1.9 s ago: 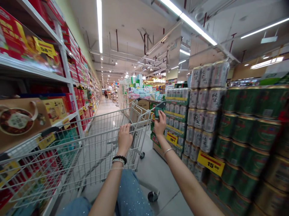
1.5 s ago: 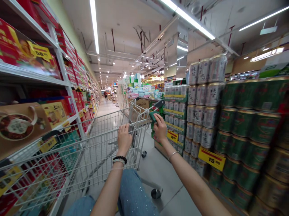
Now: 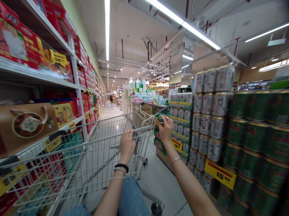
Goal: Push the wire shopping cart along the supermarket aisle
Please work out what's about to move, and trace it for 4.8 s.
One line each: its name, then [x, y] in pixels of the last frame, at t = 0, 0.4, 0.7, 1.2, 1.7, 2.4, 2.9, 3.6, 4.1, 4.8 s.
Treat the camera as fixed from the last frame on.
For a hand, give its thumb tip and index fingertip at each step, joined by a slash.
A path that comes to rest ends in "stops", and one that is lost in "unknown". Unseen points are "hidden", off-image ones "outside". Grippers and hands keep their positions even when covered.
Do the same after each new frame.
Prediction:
green scouring pad: [161, 118] [158, 123] [159, 121] [155, 130] [151, 130] [145, 135] [148, 130] [145, 135] [146, 135] [154, 127]
right hand: [161, 124]/[158, 116] [160, 128]/[155, 120] [159, 128]/[154, 119] [158, 136]/[153, 127] [153, 137]/[147, 129] [149, 140]/[142, 134] [150, 135]/[144, 128] [146, 139]/[142, 132] [147, 138]/[143, 133] [156, 135]/[149, 127]

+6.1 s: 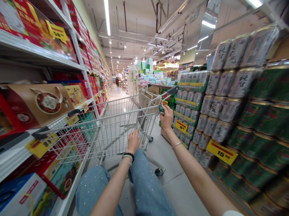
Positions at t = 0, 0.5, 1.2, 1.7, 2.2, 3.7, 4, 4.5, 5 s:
green scouring pad: [162, 109] [162, 119] [162, 111] [155, 111] [153, 114] [151, 124] [149, 127] [151, 125] [143, 120]
left hand: [137, 139]/[139, 130] [138, 140]/[139, 131] [137, 141]/[139, 132] [137, 139]/[139, 133] [137, 139]/[139, 133] [137, 140]/[139, 132] [137, 140]/[139, 132] [138, 140]/[140, 132] [127, 143]/[131, 135]
right hand: [163, 115]/[160, 107] [163, 121]/[162, 118] [162, 111]/[161, 108] [157, 119]/[151, 112] [154, 122]/[148, 115] [151, 130]/[145, 124] [152, 132]/[145, 127] [151, 130]/[145, 126] [145, 127]/[138, 121]

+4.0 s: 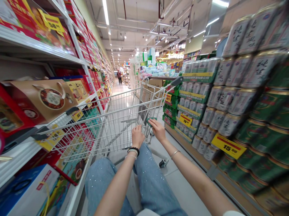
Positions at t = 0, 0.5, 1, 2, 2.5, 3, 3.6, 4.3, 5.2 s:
green scouring pad: [152, 121] [154, 118] [145, 113] [141, 121] [144, 112] [141, 126] [142, 111] [144, 111] [150, 108]
left hand: [140, 134]/[142, 126] [140, 134]/[142, 126] [130, 137]/[133, 129] stops
right hand: [154, 126]/[147, 121] [154, 124]/[148, 119] [147, 121]/[140, 115] [141, 127]/[136, 123] [144, 119]/[138, 113] [141, 131]/[135, 129] [144, 116]/[137, 111] [145, 114]/[139, 110] [149, 110]/[144, 108]

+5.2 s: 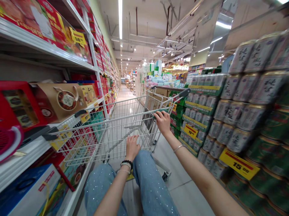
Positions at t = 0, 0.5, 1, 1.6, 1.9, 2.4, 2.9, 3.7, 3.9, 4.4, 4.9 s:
green scouring pad: [158, 115] [153, 115] [152, 116] [146, 131] [146, 125] [141, 131] [140, 135] [140, 124] [138, 131] [138, 126] [138, 132]
left hand: [136, 144]/[139, 136] [136, 145]/[139, 136] [137, 145]/[139, 136] [137, 145]/[140, 136] [128, 144]/[132, 136] [127, 145]/[130, 138] [128, 146]/[131, 138] [128, 147]/[130, 138] [128, 148]/[131, 139] [129, 148]/[131, 139] [117, 149]/[120, 139]
right hand: [156, 117]/[152, 115] [155, 122]/[148, 116] [154, 123]/[146, 117] [146, 138]/[140, 133] [147, 132]/[140, 126] [143, 136]/[137, 131] [141, 139]/[135, 136] [141, 131]/[134, 126] [139, 136]/[133, 131] [140, 132]/[133, 127] [139, 136]/[132, 131]

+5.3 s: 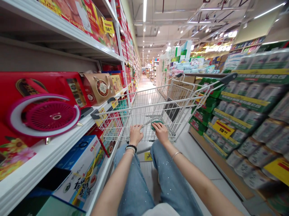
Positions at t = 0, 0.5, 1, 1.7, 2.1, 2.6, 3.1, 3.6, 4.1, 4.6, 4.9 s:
green scouring pad: [157, 124] [156, 120] [156, 118] [153, 123] [153, 117] [153, 122] [150, 122] [148, 127] [148, 128] [146, 128] [146, 120]
left hand: [140, 133]/[143, 126] [142, 134]/[144, 127] [142, 135]/[144, 127] [143, 136]/[145, 127] [145, 137]/[146, 128] [140, 136]/[141, 128] [132, 136]/[134, 129] [134, 136]/[136, 129] [135, 137]/[136, 130] stops
right hand: [158, 128]/[152, 124] [156, 126]/[150, 122] [157, 123]/[151, 118] [154, 128]/[148, 124] [154, 124]/[148, 118] [154, 127]/[147, 122] [152, 127]/[145, 123] [151, 130]/[144, 127] [149, 132]/[143, 129] [147, 131]/[141, 128] [147, 126]/[141, 122]

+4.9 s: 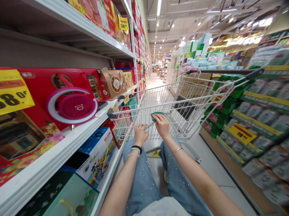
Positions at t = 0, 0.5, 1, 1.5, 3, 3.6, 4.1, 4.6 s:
wire shopping cart: [167, 114] [166, 114] [166, 114] [166, 113] [177, 114] [185, 114] stops
green scouring pad: [157, 116] [155, 119] [154, 125] [168, 125] [180, 128] [184, 123] [170, 123] [169, 123]
left hand: [145, 132]/[147, 125] [146, 132]/[147, 125] [147, 131]/[148, 124] [141, 133]/[144, 124] [153, 132]/[157, 121] [157, 129]/[160, 121] stops
right hand: [158, 122]/[151, 117] [156, 123]/[150, 119] [158, 128]/[151, 125] [172, 130]/[166, 125] [185, 132]/[178, 127] [188, 129]/[182, 121] [173, 126]/[167, 120] [171, 126]/[166, 121]

